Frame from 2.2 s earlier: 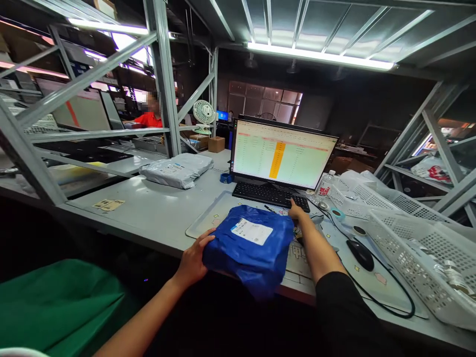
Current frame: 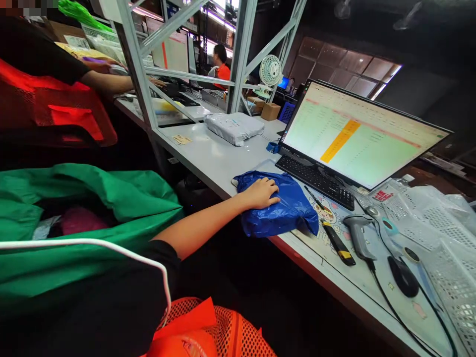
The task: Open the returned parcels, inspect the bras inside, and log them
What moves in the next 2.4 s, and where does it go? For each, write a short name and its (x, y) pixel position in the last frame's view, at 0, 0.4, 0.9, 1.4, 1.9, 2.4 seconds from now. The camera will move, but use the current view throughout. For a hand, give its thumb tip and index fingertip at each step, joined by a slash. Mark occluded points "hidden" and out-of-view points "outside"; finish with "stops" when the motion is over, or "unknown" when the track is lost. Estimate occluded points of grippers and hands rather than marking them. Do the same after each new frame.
blue plastic mailer bag: (278, 206) (278, 205) (276, 204) (269, 203) (267, 199) (253, 250)
brown cardboard box: hidden hidden hidden hidden (263, 210) (218, 294)
left hand: (279, 201)/(277, 194) (279, 201)/(272, 201) (284, 204)/(273, 205) (286, 216)/(273, 217) (246, 224)/(236, 233) (240, 272)/(242, 232)

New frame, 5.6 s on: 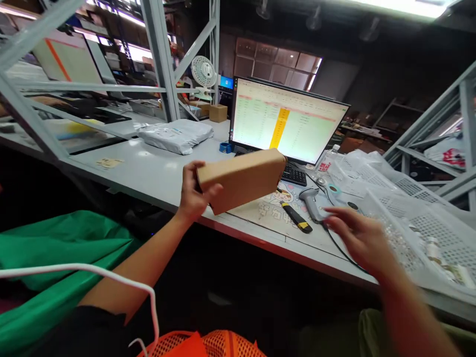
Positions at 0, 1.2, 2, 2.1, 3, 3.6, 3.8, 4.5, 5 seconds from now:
brown cardboard box: (242, 180) (230, 196) (236, 202) (235, 202) (237, 186) (219, 206) (216, 206) (221, 211) (222, 209)
translucent plastic zip bag: hidden hidden hidden hidden hidden (235, 188) (235, 188) (248, 190) (230, 150)
pale pink bra: hidden hidden hidden hidden hidden (235, 188) (235, 188) (248, 189) (228, 146)
left hand: (224, 190)/(206, 168) (221, 228)/(224, 204) (243, 183)/(234, 187) (242, 183)/(234, 187) (232, 160)/(240, 159) (174, 239)/(181, 245) (185, 253)/(192, 240) (243, 191)/(240, 185) (223, 156)/(210, 141)
right hand: (322, 213)/(321, 206) (266, 189)/(268, 185) stops

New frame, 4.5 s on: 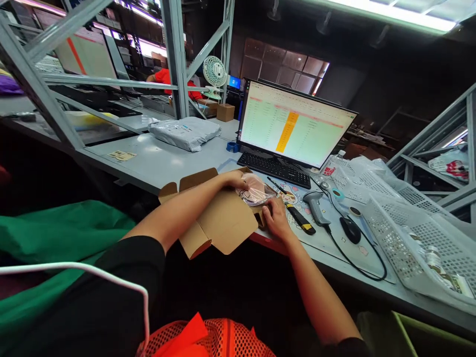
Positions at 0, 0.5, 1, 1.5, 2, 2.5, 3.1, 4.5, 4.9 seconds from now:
brown cardboard box: (231, 208) (231, 207) (229, 208) (231, 213) (222, 196) (206, 181) stops
translucent plastic zip bag: (255, 189) (242, 150) (222, 149) (200, 148) (214, 147) (236, 176) (264, 204) (264, 208) (261, 212)
pale pink bra: (254, 188) (240, 146) (220, 146) (199, 146) (213, 146) (234, 173) (264, 203) (264, 207) (261, 210)
left hand: (251, 191)/(247, 184) (236, 156)/(223, 141) unknown
right hand: (264, 208)/(264, 207) (256, 232)/(259, 206) (259, 224)/(262, 217) (270, 226)/(270, 222) (230, 209)/(238, 205) (264, 188)/(249, 188) (288, 208)/(286, 210) (289, 214)/(287, 219) (288, 216)/(285, 216)

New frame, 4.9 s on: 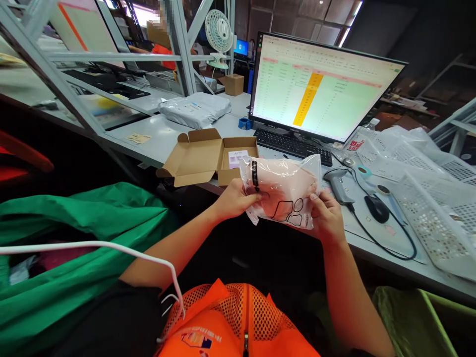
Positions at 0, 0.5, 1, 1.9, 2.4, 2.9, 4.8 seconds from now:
translucent plastic zip bag: (280, 189) (289, 195) (286, 195) (290, 206) (296, 225) (285, 234) (320, 260)
pale pink bra: (280, 187) (290, 194) (287, 194) (288, 210) (294, 225) (284, 237) (322, 265)
left hand: (268, 197)/(270, 192) (268, 201)/(273, 207) (263, 199)/(266, 207) (251, 209)/(259, 212) (265, 215)/(272, 216) (300, 214)/(296, 218) (309, 248)/(300, 235)
right hand: (310, 193)/(306, 194) (310, 191)/(311, 190) (313, 191)/(312, 189) (329, 202)/(325, 194) (308, 221)/(311, 225) (307, 225)/(305, 218) (309, 263)/(313, 270)

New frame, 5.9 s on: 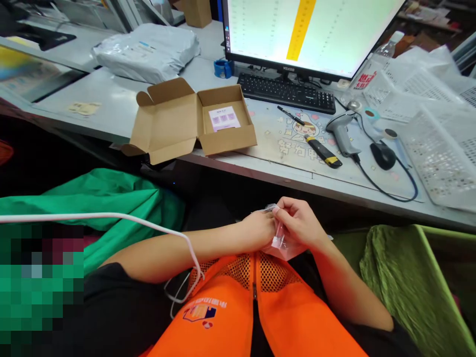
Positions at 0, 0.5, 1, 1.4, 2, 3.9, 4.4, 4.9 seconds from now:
translucent plastic zip bag: (286, 238) (280, 210) (277, 147) (285, 126) (276, 133) stops
pale pink bra: (289, 244) (283, 213) (265, 150) (214, 132) (254, 148) (280, 152) (276, 173) (273, 192)
left hand: (276, 232)/(278, 231) (287, 217)/(282, 216) (253, 153)/(253, 138) (197, 139)/(206, 135) (256, 167)/(261, 151) (228, 120)/(276, 142) (265, 183)/(237, 119) (253, 138)/(254, 147)
right hand: (272, 210)/(280, 219) (298, 188)/(299, 177) (309, 114)/(298, 138) (311, 112)/(308, 124) (263, 176)/(247, 165) unknown

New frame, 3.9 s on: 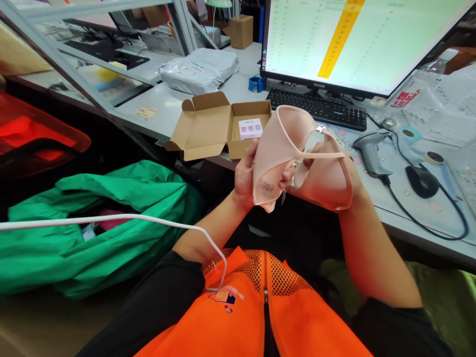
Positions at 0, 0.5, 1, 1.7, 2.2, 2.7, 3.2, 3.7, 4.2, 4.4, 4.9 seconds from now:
pale pink bra: (299, 164) (293, 183) (288, 200) (294, 182) (308, 170) (298, 195) (319, 195) (310, 212) (311, 204) stops
left hand: (255, 131)/(297, 153) (281, 190)/(263, 130) (275, 148)/(275, 156) (297, 139)/(292, 132) (295, 177)/(290, 189) (293, 184)/(299, 188) (319, 201)/(313, 147) (308, 175)/(315, 161) (307, 173)/(313, 160) (305, 172)/(312, 160) (305, 173)/(306, 156)

